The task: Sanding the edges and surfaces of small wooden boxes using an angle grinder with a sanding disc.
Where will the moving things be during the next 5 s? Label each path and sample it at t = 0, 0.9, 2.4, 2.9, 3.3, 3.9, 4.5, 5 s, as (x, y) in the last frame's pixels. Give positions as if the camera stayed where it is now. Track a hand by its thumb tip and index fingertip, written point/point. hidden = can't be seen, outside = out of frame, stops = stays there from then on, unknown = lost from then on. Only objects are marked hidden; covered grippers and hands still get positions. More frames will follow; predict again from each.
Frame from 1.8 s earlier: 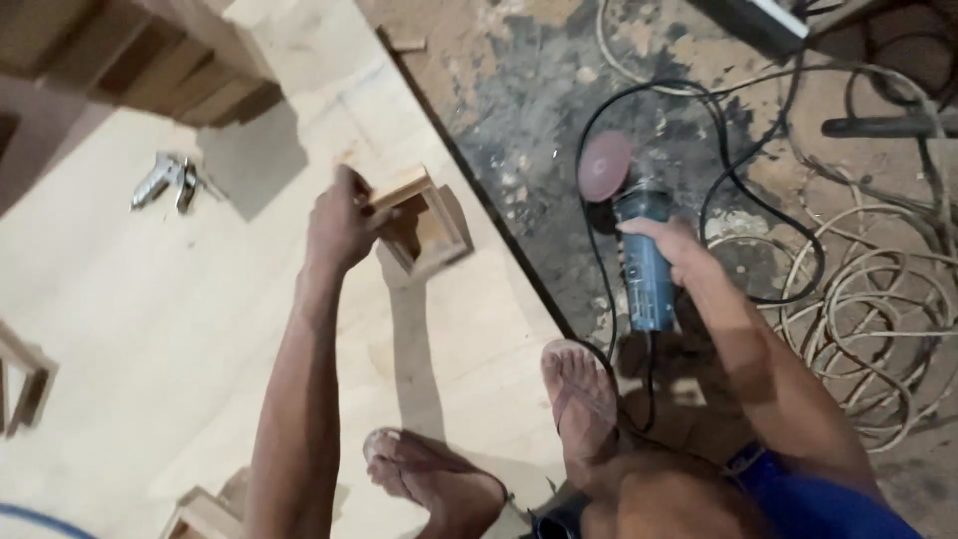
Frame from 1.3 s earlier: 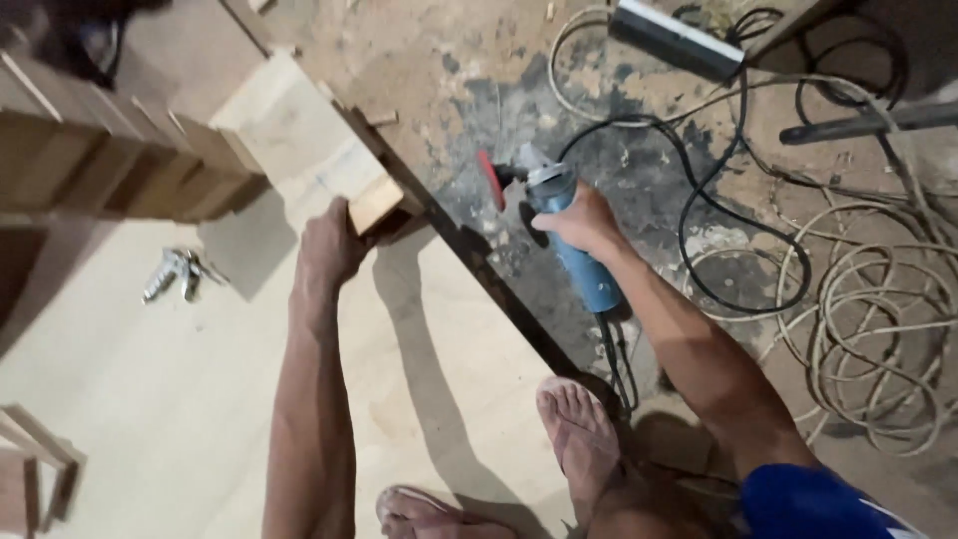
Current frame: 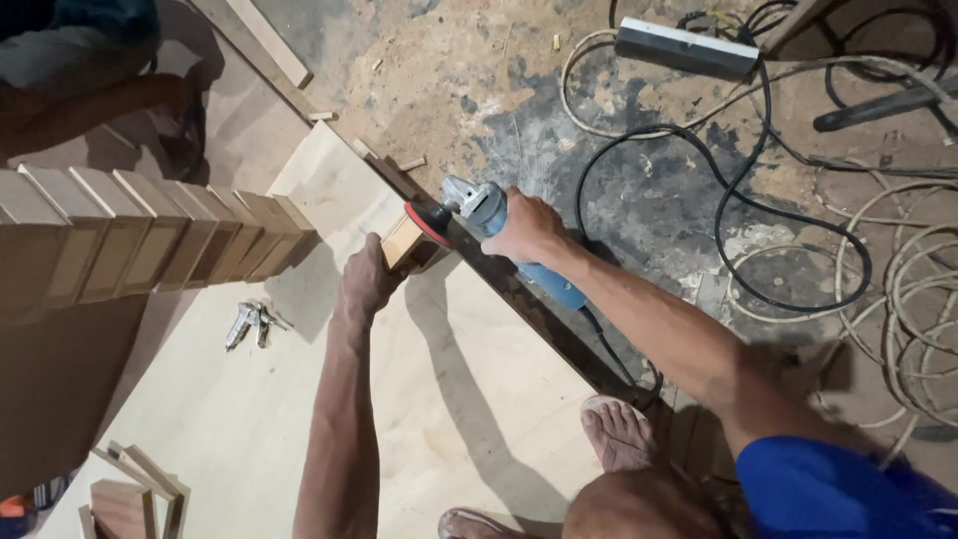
blue angle grinder with red sanding disc: (509, 237) (513, 235) (509, 237) (543, 249) (575, 251) (561, 236) (517, 229) (520, 229)
left hand: (411, 274)/(382, 254) (405, 280)/(381, 258) (409, 277)/(381, 257) (408, 276)/(382, 257) (413, 254)/(397, 226) (409, 283)/(392, 266) stops
right hand: (477, 244)/(506, 206) (481, 243)/(509, 204) (483, 247)/(507, 207) (518, 256)/(540, 227) (547, 256)/(571, 229) (527, 246)/(553, 211) (483, 237)/(514, 200) (489, 238)/(515, 197)

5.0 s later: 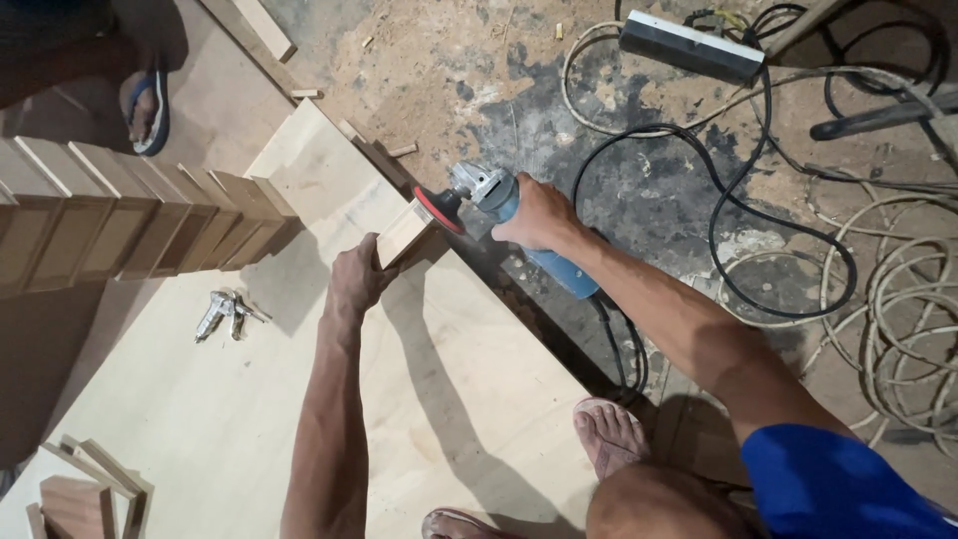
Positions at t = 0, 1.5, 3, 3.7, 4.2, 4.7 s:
blue angle grinder with red sanding disc: (521, 225) (523, 228) (521, 222) (527, 229) (520, 220) (605, 250)
left hand: (396, 274)/(379, 252) (397, 270)/(378, 252) (396, 269)/(377, 251) (394, 273)/(378, 256) (400, 271)/(379, 256) (420, 256)/(383, 208)
right hand: (488, 232)/(516, 190) (495, 233)/(522, 192) (497, 231)/(520, 194) (500, 238)/(526, 202) (494, 230)/(518, 189) (576, 257)/(599, 238)

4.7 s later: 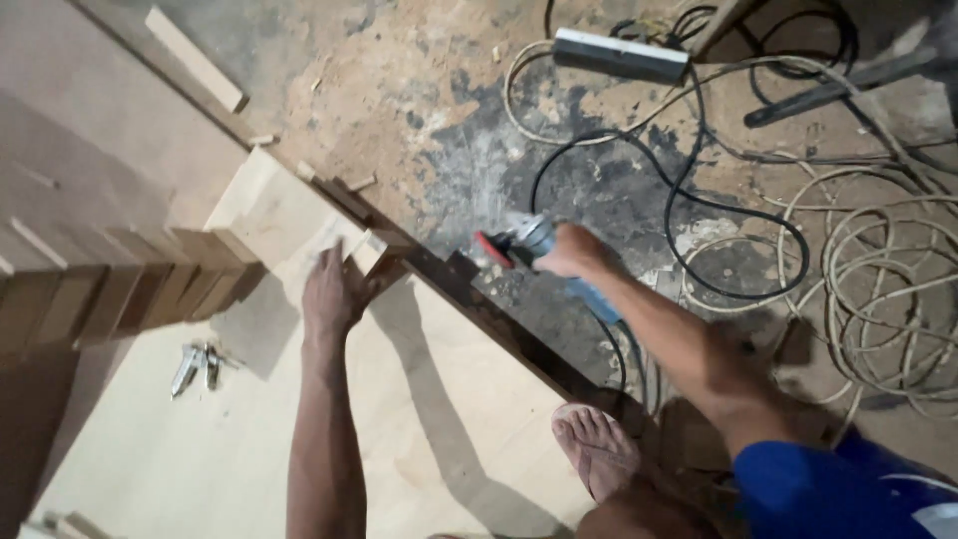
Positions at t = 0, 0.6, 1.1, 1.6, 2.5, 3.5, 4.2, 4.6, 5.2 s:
blue angle grinder with red sanding disc: (557, 258) (556, 260) (510, 258) (482, 253) (465, 246) (466, 248) (468, 248) (489, 248) (478, 252)
small wooden box: (374, 255) (348, 287) (352, 273) (357, 269) (354, 266) (355, 267) (358, 272) stops
left hand: (379, 285)/(338, 242) (366, 309)/(325, 288) (363, 298)/(335, 275) (358, 295)/(338, 280) (358, 297)/(335, 284) stops
right hand: (529, 267)/(551, 246) (518, 275)/(547, 243) (481, 273)/(503, 233) (439, 275)/(466, 227) (424, 263)/(450, 213) (435, 262)/(456, 213) (445, 256)/(462, 219) (469, 257)/(489, 222) (457, 263)/(476, 225)

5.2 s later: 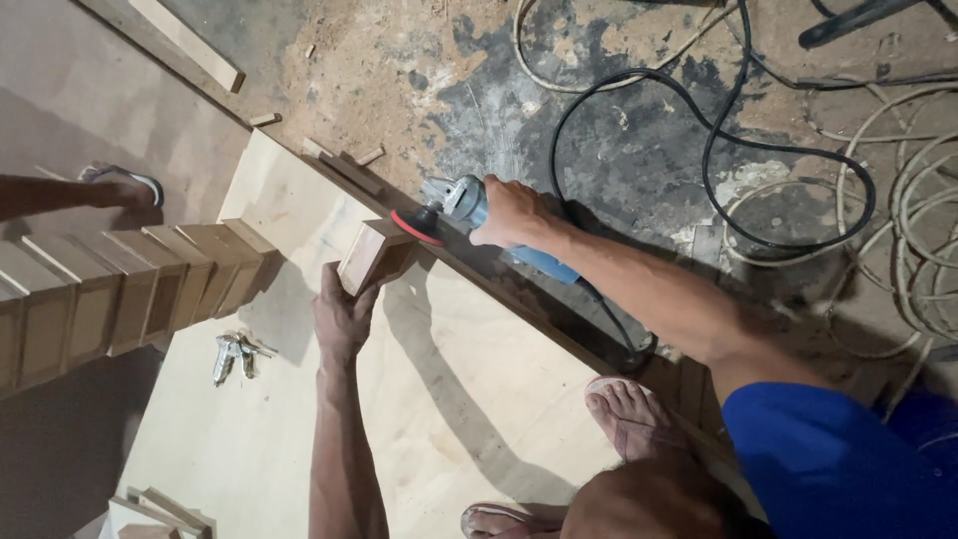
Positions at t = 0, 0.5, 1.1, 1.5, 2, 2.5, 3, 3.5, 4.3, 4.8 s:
blue angle grinder with red sanding disc: (494, 223) (470, 214) (557, 215) (602, 207) (511, 224) (479, 226) (468, 220) (474, 221) (481, 222) (490, 218)
small wooden box: (374, 256) (371, 261) (359, 281) (301, 324) (342, 270) (347, 270) (347, 266) stops
left hand: (375, 286)/(348, 273) (374, 285)/(348, 273) (364, 295)/(330, 278) (354, 322)/(318, 313) (374, 278)/(344, 273) stops
right hand: (472, 238)/(489, 193) (450, 232)/(463, 182) (527, 225)/(551, 193) (563, 224)/(597, 187) (467, 238)/(493, 188) (444, 239)/(467, 188) (438, 235)/(461, 190) (441, 233)/(466, 192) (452, 234)/(473, 190) (461, 228)/(482, 185)

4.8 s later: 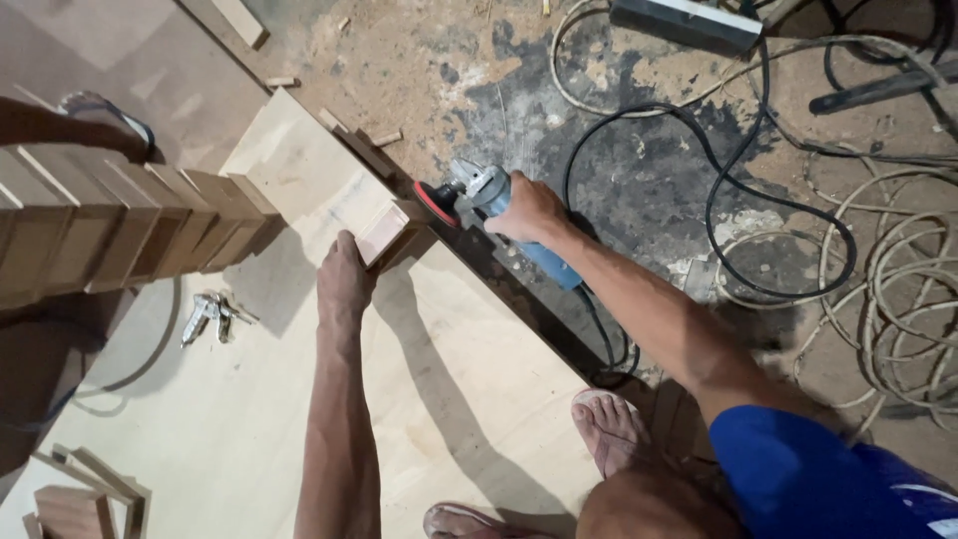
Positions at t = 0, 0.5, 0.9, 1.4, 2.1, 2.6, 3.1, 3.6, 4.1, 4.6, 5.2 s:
blue angle grinder with red sanding disc: (512, 219) (490, 217) (578, 218) (693, 254) (646, 257) (686, 272) (711, 265) (654, 293) (645, 286) (572, 257) (530, 246)
small wooden box: (386, 235) (382, 234) (358, 267) (355, 355) outside stops
small wooden box: hidden hidden hidden hidden hidden hidden (370, 303) (424, 333) (398, 280) (413, 247) (416, 248)
left hand: (384, 262)/(353, 257) (387, 263)/(354, 257) (366, 303)/(314, 287) (340, 398)/(310, 395) outside unknown
right hand: (483, 224)/(509, 186) (459, 227)/(484, 188) (542, 218)/(573, 195) (658, 244)/(667, 231) (614, 257)/(630, 240) (646, 270)/(690, 254) (599, 268)/(608, 258) (609, 300)/(633, 292) (596, 289)/(622, 273) (527, 266)/(557, 224) (492, 259)/(522, 210)

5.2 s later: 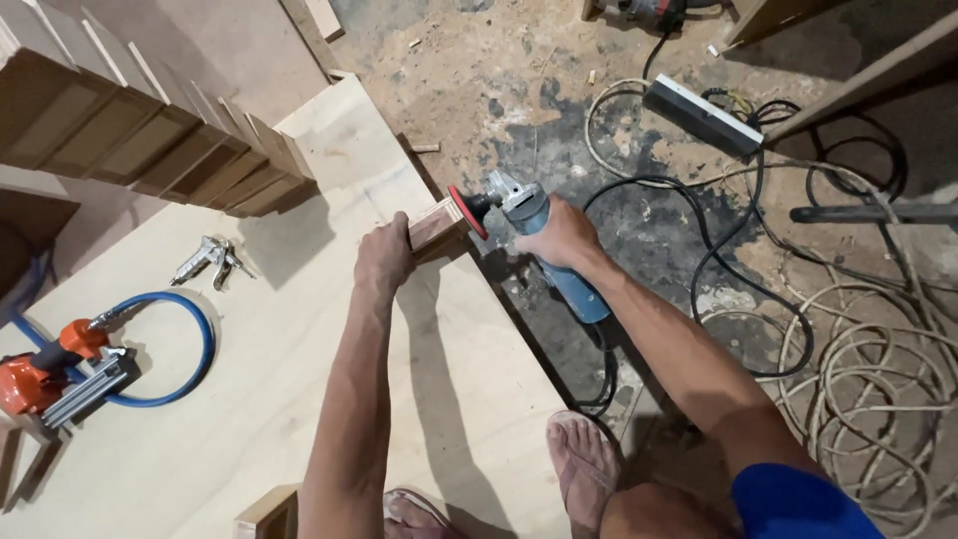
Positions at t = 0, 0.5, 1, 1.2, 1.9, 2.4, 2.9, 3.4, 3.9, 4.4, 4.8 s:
blue angle grinder with red sanding disc: (545, 244) (545, 249) (544, 253) (544, 254) (541, 245) (539, 238) (550, 248) (627, 279) (573, 252) (534, 229) (540, 237)
small wooden box: (436, 229) (436, 229) (432, 230) (431, 231) (426, 231) (426, 231) (429, 230) (422, 212) stops
left hand: (413, 261)/(400, 238) (416, 261)/(398, 239) (414, 260)/(399, 239) (413, 259)/(398, 237) (411, 259)/(394, 235) (413, 258)/(395, 233) (415, 259)/(395, 232) (422, 241)/(403, 210) (414, 244)/(394, 222) stops
right hand: (511, 244)/(543, 213) (507, 247)/(539, 219) (509, 250)/(541, 218) (512, 251)/(540, 223) (516, 242)/(544, 209) (513, 238)/(540, 205) (525, 249)/(552, 222) (596, 265)/(627, 253) (536, 248)/(562, 222) (502, 230)/(533, 199) (503, 233)/(535, 204)

